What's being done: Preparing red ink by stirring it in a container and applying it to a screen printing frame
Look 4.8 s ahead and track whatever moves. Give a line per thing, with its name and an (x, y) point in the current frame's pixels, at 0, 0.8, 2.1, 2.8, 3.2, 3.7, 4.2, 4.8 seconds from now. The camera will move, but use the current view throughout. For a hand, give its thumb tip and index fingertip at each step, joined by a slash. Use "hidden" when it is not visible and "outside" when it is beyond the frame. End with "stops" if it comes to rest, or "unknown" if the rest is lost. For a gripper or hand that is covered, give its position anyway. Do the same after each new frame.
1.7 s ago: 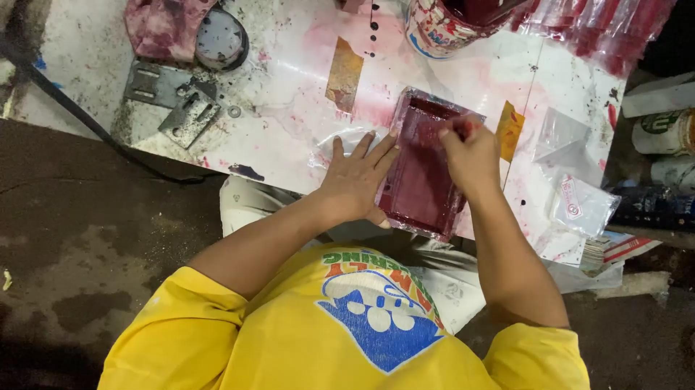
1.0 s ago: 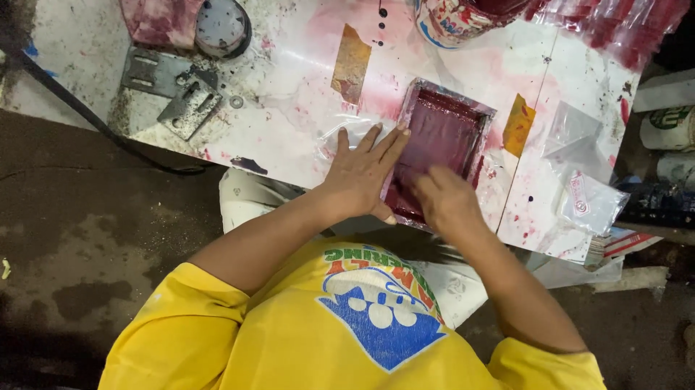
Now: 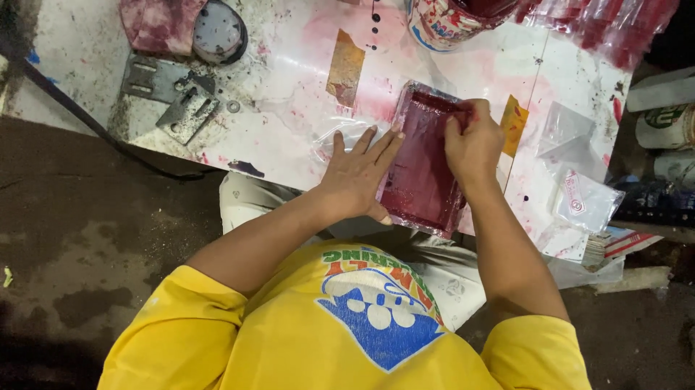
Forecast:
small orange-red squeegee: (460, 117) (445, 202) (456, 113) (421, 220) (447, 193) (446, 107) (413, 220) (457, 119)
right hand: (451, 119)/(461, 108) (439, 203)/(443, 195) (454, 115)/(459, 113) (421, 222)/(420, 218) (438, 195)/(440, 188) (446, 108)/(448, 106) (414, 222)/(412, 218) (449, 121)/(458, 114)

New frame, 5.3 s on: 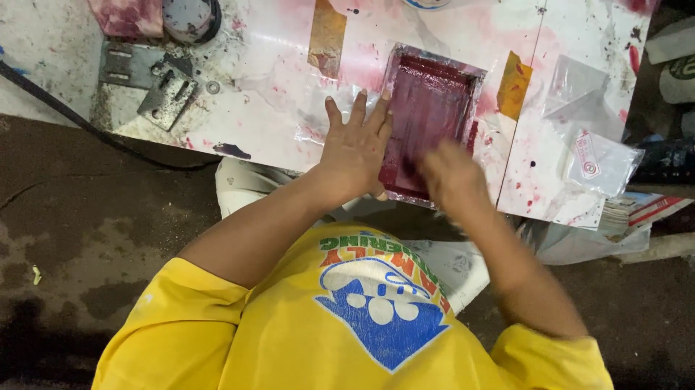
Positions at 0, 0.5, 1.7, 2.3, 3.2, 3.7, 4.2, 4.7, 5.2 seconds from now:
red-inked screen printing frame: (428, 127) (429, 127) (419, 135) (419, 135) (422, 135) (423, 137) (351, 101) (330, 104) (337, 108)
small orange-red squeegee: (419, 166) (414, 197) (412, 199) (412, 199) (412, 199) (409, 200) (345, 181) (331, 182) (335, 185)
left hand: (381, 200)/(387, 118) (381, 199)/(389, 118) (346, 152)/(319, 103) (346, 148)/(322, 107) (378, 165)/(361, 166) (375, 165)/(357, 167) (306, 148)/(290, 149) (283, 154)/(273, 155) (292, 156)/(277, 158)
right hand: (421, 163)/(427, 166) (412, 199)/(410, 193) (494, 173)/(499, 163) (470, 189)/(481, 161) (468, 187)/(479, 166) (468, 185)/(478, 166) (468, 185)/(479, 165) (470, 188)/(489, 161) (475, 183)/(489, 165)

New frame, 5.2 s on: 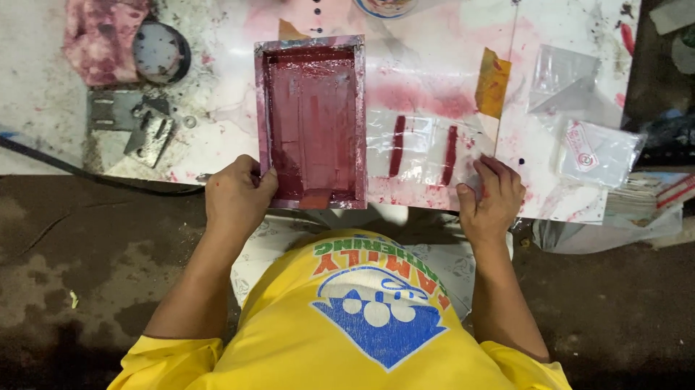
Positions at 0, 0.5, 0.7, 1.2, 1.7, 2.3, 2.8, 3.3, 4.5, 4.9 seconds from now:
right hand: (458, 185)/(474, 164) (460, 178)/(470, 155) (453, 180)/(462, 159) (453, 179)/(464, 157) (454, 176)/(466, 157) (500, 162)/(498, 164) (513, 172)/(500, 174) (485, 180)/(494, 183) (505, 177)/(490, 189) (511, 176)/(489, 180)

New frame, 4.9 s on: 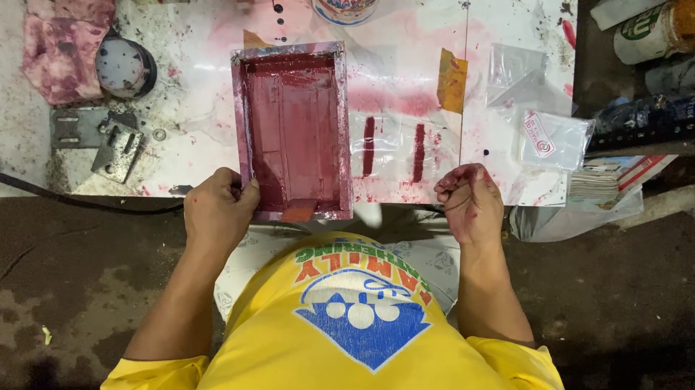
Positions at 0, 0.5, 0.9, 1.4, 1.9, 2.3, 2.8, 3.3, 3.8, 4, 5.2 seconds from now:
right hand: (481, 168)/(461, 174) (479, 171)/(464, 176) (459, 178)/(461, 180) (473, 176)/(463, 175) (471, 176)/(471, 172) (475, 167)/(485, 154) (483, 169)/(489, 171) (610, 204)/(609, 198) (539, 178)/(529, 172) (532, 176)/(524, 170) (491, 209)/(498, 199)

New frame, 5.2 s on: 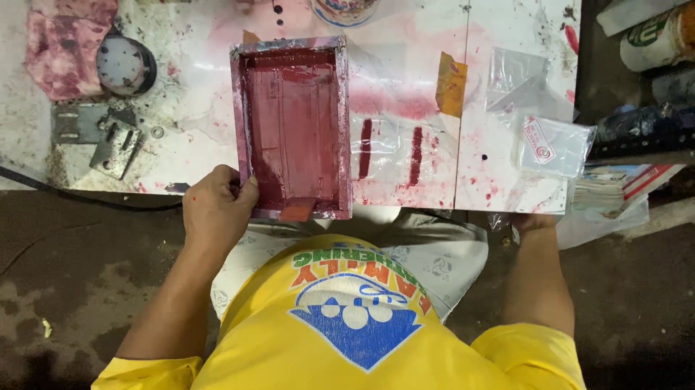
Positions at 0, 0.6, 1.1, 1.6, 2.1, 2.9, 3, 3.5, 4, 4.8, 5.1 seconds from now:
red-inked screen printing frame: (291, 130) (294, 130) (292, 134) (284, 131) (276, 133) (276, 133) (274, 132) (263, 130) (270, 128) stops
small orange-red squeegee: (298, 209) (299, 211) (297, 214) (291, 213) (286, 214) (285, 214) (284, 213) (274, 213) (278, 211) stops
clear plastic sheet with red stripes: (374, 151) (374, 151) (374, 151) (374, 151) (372, 154) (371, 151) (372, 152) (375, 152) (391, 153) (399, 156) (398, 156)
left hand: (250, 183)/(239, 186) (252, 186)/(240, 187) (251, 189)/(240, 192) (244, 187)/(234, 191) (238, 187)/(229, 189) (234, 188)/(226, 190) (233, 188)/(225, 190) (223, 190)/(216, 193) (230, 187)/(222, 192) stops
right hand: (487, 219)/(495, 209) (488, 228)/(498, 216) (509, 241)/(504, 246) (432, 190)/(446, 178) (435, 183)/(435, 174) (441, 178)/(447, 170) (443, 178)/(448, 171) (450, 179)/(456, 173) (469, 178)/(475, 174) (479, 182)/(482, 177) (484, 182)/(481, 175)

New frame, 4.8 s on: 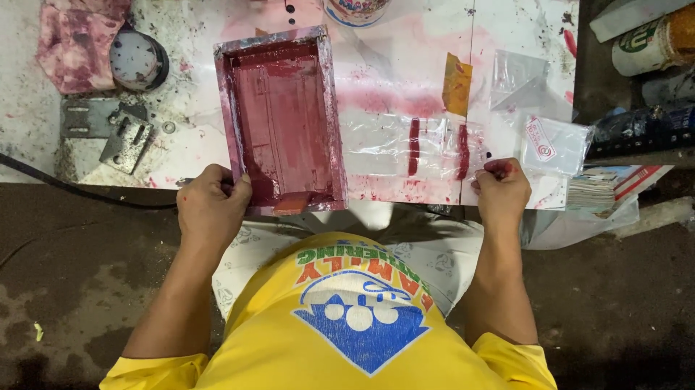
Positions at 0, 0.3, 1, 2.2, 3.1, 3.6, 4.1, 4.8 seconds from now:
red-inked screen printing frame: (280, 121) (279, 122) (270, 122) (352, 131) (272, 109) (344, 125) (366, 135) (371, 138)
small orange-red squeegee: (291, 204) (291, 204) (280, 201) (352, 202) (294, 189) (349, 197) (365, 202) (371, 204)
clear plastic sheet with red stripes: (408, 146) (408, 146) (409, 128) stops
left hand: (242, 179)/(232, 182) (241, 180)/(232, 182) (232, 175)/(221, 178) (308, 176)/(297, 180) (242, 170)/(232, 174) (305, 171)/(292, 173) (322, 176)/(311, 178) (329, 178)/(317, 182)
right hand: (483, 174)/(487, 169) (489, 174)/(486, 167) (472, 178)/(471, 174) (406, 206)/(404, 197) (366, 170)/(373, 137) (410, 203)/(403, 192) (413, 214)/(408, 203) (416, 220)/(412, 206)

